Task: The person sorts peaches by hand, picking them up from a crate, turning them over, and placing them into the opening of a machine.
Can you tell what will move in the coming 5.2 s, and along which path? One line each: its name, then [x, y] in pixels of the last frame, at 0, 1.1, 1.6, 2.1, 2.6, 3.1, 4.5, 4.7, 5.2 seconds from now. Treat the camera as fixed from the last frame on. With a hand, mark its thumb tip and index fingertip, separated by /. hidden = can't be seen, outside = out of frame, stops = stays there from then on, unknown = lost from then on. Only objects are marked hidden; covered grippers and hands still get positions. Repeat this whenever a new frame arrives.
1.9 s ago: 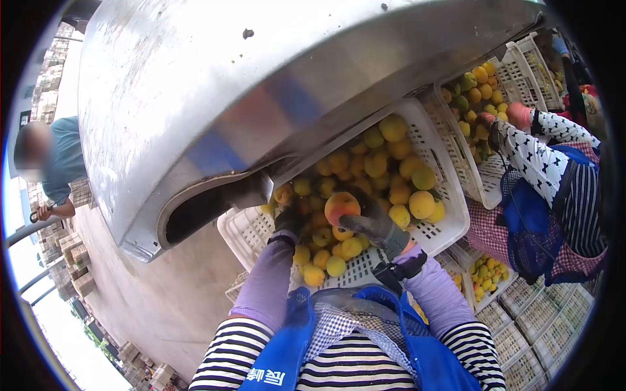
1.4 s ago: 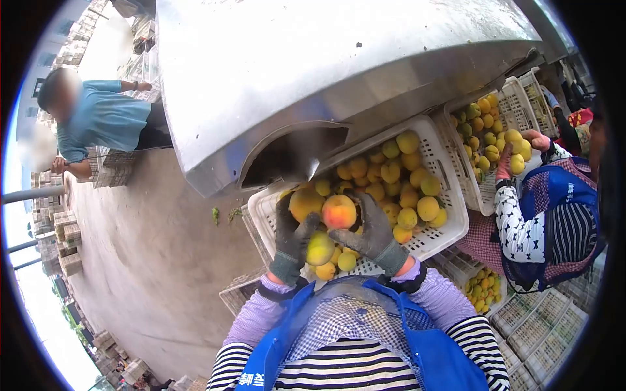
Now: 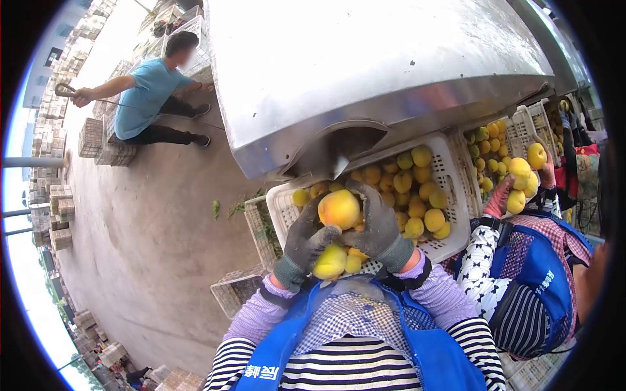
greenish-yellow peach: [330, 262] [308, 233] [330, 210] hidden hidden hidden hidden hidden hidden
yellow peach: hidden hidden hidden hidden hidden hidden [295, 207] [295, 208] [324, 221]
left hand: [338, 231]/[327, 190] [292, 212]/[293, 193] [310, 208]/[322, 192] [289, 204]/[304, 198] [388, 204]/[386, 180] [396, 204]/[383, 182] [294, 216]/[295, 197] [301, 223]/[284, 194] [326, 245]/[300, 213]
right hand: [334, 234]/[347, 184] [303, 172]/[315, 143] [322, 234]/[342, 183] [305, 155]/[317, 138] [414, 159]/[426, 146] [411, 159]/[416, 148] [308, 171]/[321, 145] [304, 170]/[318, 142] [316, 238]/[318, 204]

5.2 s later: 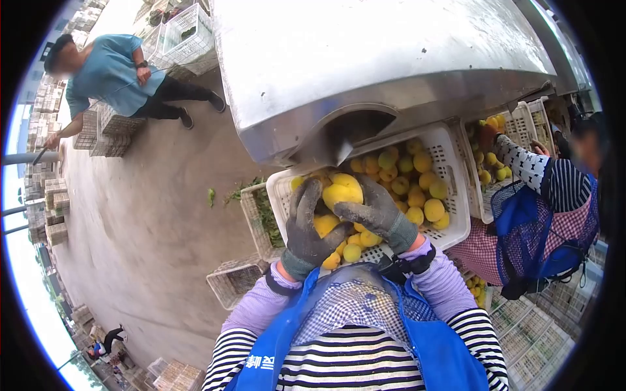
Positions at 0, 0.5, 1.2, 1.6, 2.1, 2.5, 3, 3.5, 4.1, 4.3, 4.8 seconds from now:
yellow peach: [342, 193] [338, 158] hidden hidden hidden hidden hidden hidden hidden hidden hidden
orange-yellow peach: [326, 227] [316, 195] [314, 193] [346, 180] hidden hidden hidden hidden hidden hidden hidden
pale yellow peach: hidden hidden hidden hidden hidden hidden [409, 212] [394, 182] hidden hidden hidden
orange peach: hidden hidden hidden hidden hidden hidden hidden [367, 182] [349, 165] [345, 157] [374, 155]
greenish-yellow peach: hidden hidden hidden hidden hidden hidden hidden [373, 216] [358, 202] [356, 197] [364, 202]
left hand: [344, 220]/[318, 184] [333, 190]/[312, 154] [318, 187]/[297, 161] [335, 177]/[341, 165] [321, 178]/[318, 169] [383, 221]/[379, 198] [392, 226]/[388, 207] [375, 186]/[363, 175] [357, 171]/[334, 156] [355, 169]/[328, 148] [350, 158]/[352, 140]
right hand: [337, 208]/[336, 176] [326, 176]/[350, 132] [325, 159]/[339, 126] [345, 200]/[357, 154] [335, 125]/[349, 101] [393, 217]/[397, 208] [404, 223]/[401, 203] [403, 192]/[406, 166] [356, 123]/[370, 106] [361, 135]/[370, 102] [368, 178]/[388, 128]

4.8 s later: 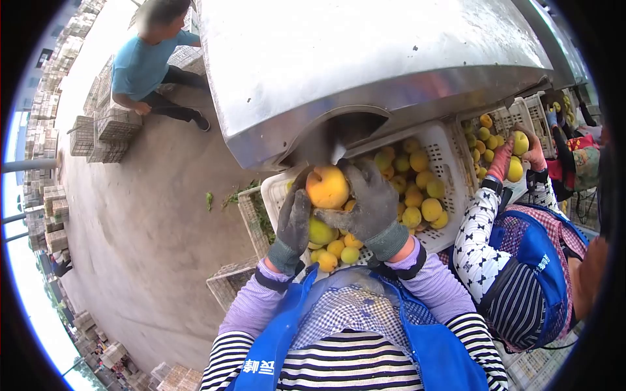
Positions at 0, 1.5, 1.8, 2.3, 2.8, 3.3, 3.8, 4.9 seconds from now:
greenish-yellow peach: [319, 231] [315, 189] [321, 190] hidden hidden hidden hidden hidden
golden yellow peach: hidden hidden hidden hidden hidden [357, 198] [319, 160] hidden
orange peach: hidden hidden hidden hidden hidden [340, 226] [311, 211] [328, 182]
left hand: [302, 191]/[310, 168] [296, 192]/[309, 176] [305, 202]/[310, 177] [311, 201]/[303, 192] [329, 206]/[314, 199] [340, 210]/[342, 196] [318, 203]/[313, 183] [306, 175]/[329, 169]
right hand: [322, 208]/[341, 158] [322, 213]/[327, 164] [312, 207]/[332, 165] [325, 151]/[330, 136] [348, 208]/[346, 204] [354, 217]/[363, 180] [311, 176]/[334, 141] [324, 204]/[340, 159]

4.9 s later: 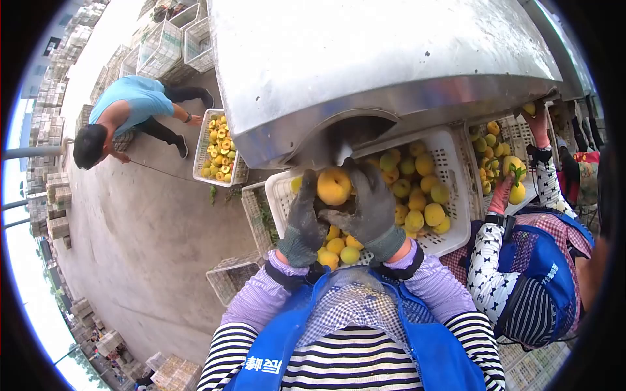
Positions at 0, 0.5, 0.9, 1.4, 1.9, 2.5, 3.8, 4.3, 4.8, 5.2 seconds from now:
orange peach: [334, 186] [318, 149] hidden hidden hidden hidden hidden hidden hidden hidden
orange-yellow peach: hidden hidden hidden hidden [342, 197] [323, 174] hidden hidden hidden hidden
yellow peach: hidden hidden hidden hidden [327, 231] [309, 228] hidden hidden hidden hidden
yellow peach: hidden hidden hidden hidden hidden hidden hidden hidden [330, 209] [337, 192]
orange-yellow peach with leaf: hidden hidden hidden hidden hidden hidden hidden hidden [311, 232] [306, 219]
left hand: [309, 177]/[335, 172] [291, 191]/[308, 185] [318, 211]/[316, 206] [323, 205]/[317, 206] [325, 208]/[325, 189] [300, 204]/[308, 192] [294, 211]/[296, 197] [336, 225]/[330, 219] [312, 216]/[324, 202] [301, 199]/[314, 181]
right hand: [327, 208]/[348, 162] [315, 158]/[326, 130] [341, 196]/[345, 187] [335, 215]/[333, 207] [338, 217]/[349, 176] [313, 188]/[336, 151] [305, 151]/[318, 132] [335, 213]/[347, 199] [345, 209]/[342, 185] [323, 210]/[347, 167]

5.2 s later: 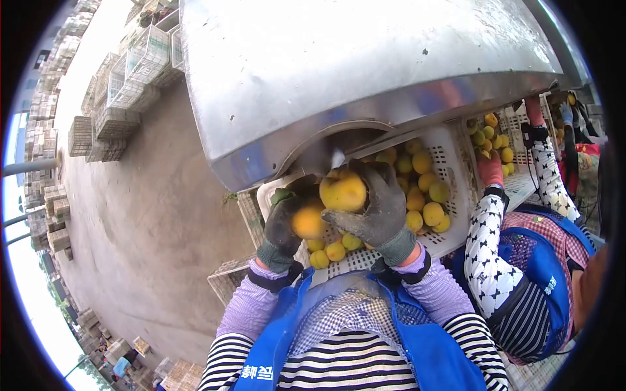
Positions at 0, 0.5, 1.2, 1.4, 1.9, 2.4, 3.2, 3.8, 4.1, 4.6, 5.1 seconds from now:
yellow peach: [343, 192] [331, 178] [316, 160] hidden hidden hidden hidden hidden hidden hidden hidden
orange-yellow peach with leaf: [309, 222] [302, 218] [336, 207] [331, 194] [336, 192] [323, 209] [324, 201] hidden hidden hidden hidden
yellow peach: hidden hidden hidden hidden [299, 224] [304, 245] [311, 244] [303, 206] [301, 219] [328, 190] hidden
left hand: [303, 201]/[316, 180] [294, 207]/[301, 184] [281, 200]/[295, 184] [294, 199]/[296, 179] [285, 217]/[301, 201] [298, 222]/[308, 202] [305, 220]/[300, 194] [289, 208]/[299, 183] [293, 238]/[296, 189] [304, 226]/[288, 181] [313, 204]/[310, 208]
right hand: [328, 212]/[353, 163] [294, 160]/[316, 127] [324, 224]/[335, 178] [326, 223]/[328, 170] [324, 213]/[343, 165] [335, 235]/[318, 181] [322, 227]/[333, 171] [303, 150]/[319, 126] [308, 228]/[319, 176] [324, 211]/[340, 168] [313, 169]/[324, 150]

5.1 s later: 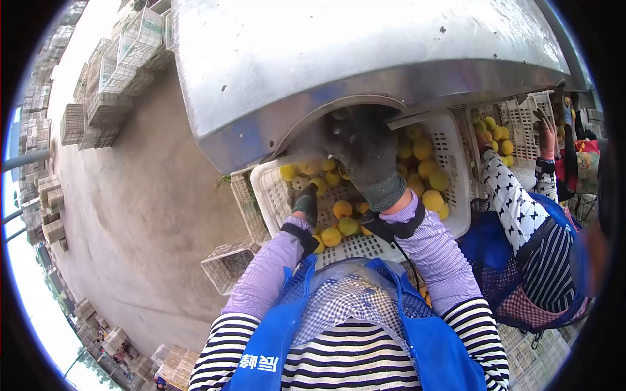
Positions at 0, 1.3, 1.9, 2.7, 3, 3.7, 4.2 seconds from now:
yellow peach: hidden [338, 182] [348, 218] [295, 184] [312, 192] [312, 134] hidden
left hand: [311, 185]/[308, 189] [337, 192]/[333, 173] [350, 191]/[358, 172] [266, 183]/[289, 158] [285, 186]/[313, 168] [280, 182]/[289, 169] [317, 163]/[299, 162]
right hand: [319, 144]/[331, 125] [383, 207]/[377, 179] [363, 215]/[388, 159] [296, 143]/[315, 102] [308, 218]/[329, 160] [305, 147]/[320, 117] [352, 173]/[353, 162]

